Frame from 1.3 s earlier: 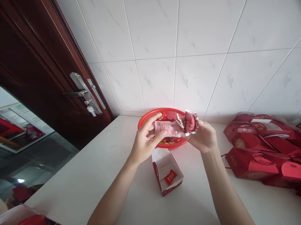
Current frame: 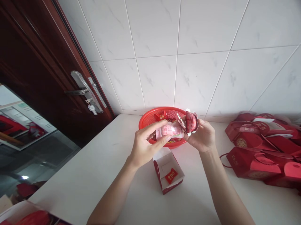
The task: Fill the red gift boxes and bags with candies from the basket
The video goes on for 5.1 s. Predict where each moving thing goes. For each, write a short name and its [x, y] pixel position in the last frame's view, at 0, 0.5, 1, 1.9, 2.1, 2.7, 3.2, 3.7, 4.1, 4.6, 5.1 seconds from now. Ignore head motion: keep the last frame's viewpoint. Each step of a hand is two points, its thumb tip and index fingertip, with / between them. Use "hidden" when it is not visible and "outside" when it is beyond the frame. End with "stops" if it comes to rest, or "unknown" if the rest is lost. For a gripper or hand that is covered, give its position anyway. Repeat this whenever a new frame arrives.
bunch of red wrapped candies: [189, 122] [189, 124] [190, 125] [190, 124] [190, 124] [188, 124] [189, 124] [192, 123] [193, 124] [192, 124] [198, 121]
left hand: [171, 137]/[168, 123] [170, 137]/[168, 125] [170, 137]/[168, 124] [172, 138]/[171, 126] [172, 138]/[171, 126] [171, 138]/[170, 125] [171, 139]/[170, 126] [173, 142]/[171, 124] [172, 141]/[170, 123] [167, 133]/[167, 120] [164, 131]/[167, 126]
right hand: [196, 119]/[189, 117] [195, 119]/[189, 118] [196, 119]/[188, 118] [196, 119]/[189, 118] [195, 119]/[189, 118] [195, 120]/[189, 118] [195, 119]/[189, 119] [201, 119]/[191, 119] [201, 119]/[191, 120] [201, 119]/[190, 121] [209, 118]/[197, 119]

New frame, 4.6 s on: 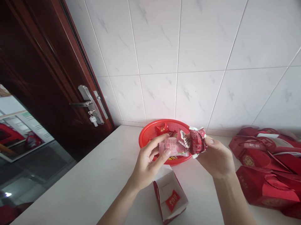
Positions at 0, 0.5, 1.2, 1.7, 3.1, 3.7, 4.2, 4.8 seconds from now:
bunch of red wrapped candies: [194, 142] [200, 140] [206, 142] [206, 142] [206, 142] [206, 143] [204, 145] [202, 148]
left hand: [169, 151]/[169, 136] [165, 148]/[168, 143] [162, 152]/[168, 154] [160, 151]/[169, 155] [162, 152]/[170, 156] [162, 152]/[168, 154] stops
right hand: [203, 138]/[192, 139] [212, 137]/[200, 137] [220, 139]/[208, 135] [222, 140]/[206, 138] [223, 140]/[208, 138] [224, 140]/[206, 138] [222, 144]/[203, 144] [219, 147]/[204, 150]

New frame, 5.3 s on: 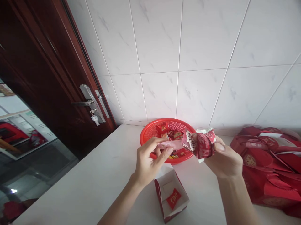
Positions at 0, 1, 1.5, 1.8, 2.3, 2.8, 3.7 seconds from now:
pink candy packet: [171, 145] [173, 168] [156, 155] [158, 156] [163, 162] [162, 180] [157, 178]
bunch of red wrapped candies: [201, 144] [192, 144] [176, 182] [174, 179] [181, 187] [177, 190] [171, 195]
left hand: [170, 148]/[170, 145] [173, 165]/[171, 172] [156, 151]/[149, 161] [158, 152]/[152, 161] [164, 158]/[153, 166] [159, 178]/[155, 183] [152, 172]/[145, 177]
right hand: [215, 144]/[198, 139] [200, 145]/[196, 145] [177, 192]/[184, 192] [175, 181]/[180, 183] [183, 196]/[182, 193] unknown

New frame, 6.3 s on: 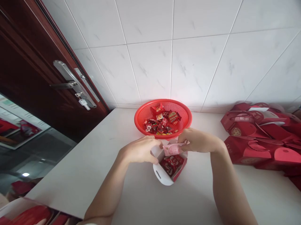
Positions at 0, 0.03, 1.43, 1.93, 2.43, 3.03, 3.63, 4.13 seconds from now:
small red gift box: [170, 166] [170, 166] [170, 162] [171, 164] [169, 159] stops
pink candy packet: [173, 149] [174, 149] [168, 150] [165, 152] [163, 149] [164, 151] hidden hidden
left hand: [156, 162]/[162, 151] [155, 161]/[161, 152] [160, 156]/[160, 155] [158, 152]/[165, 152] [153, 150]/[166, 145] [153, 150]/[166, 145] [152, 150]/[166, 146] [154, 151]/[167, 143]
right hand: [183, 149]/[190, 146] [184, 149]/[191, 146] [178, 148]/[182, 153] [170, 150]/[171, 157] [172, 145]/[167, 147] [170, 149]/[170, 155] [176, 149]/[171, 154] [175, 155]/[172, 164]

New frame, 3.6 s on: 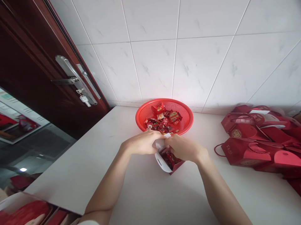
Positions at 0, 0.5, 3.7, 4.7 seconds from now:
small red gift box: [169, 159] [169, 160] [179, 160] [179, 160]
left hand: [153, 149]/[167, 146] [154, 150]/[168, 142] [169, 152]/[170, 146] [173, 159]/[173, 155]
right hand: [176, 149]/[172, 154] [176, 155]/[172, 164] [191, 156]/[186, 157] [186, 154]/[183, 150]

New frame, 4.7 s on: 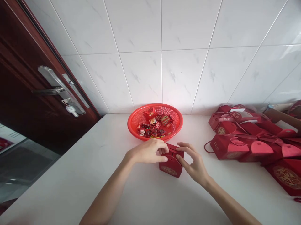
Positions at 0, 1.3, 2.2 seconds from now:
left hand: [167, 161]/[166, 157] [163, 158]/[160, 157] [165, 160]/[167, 155]

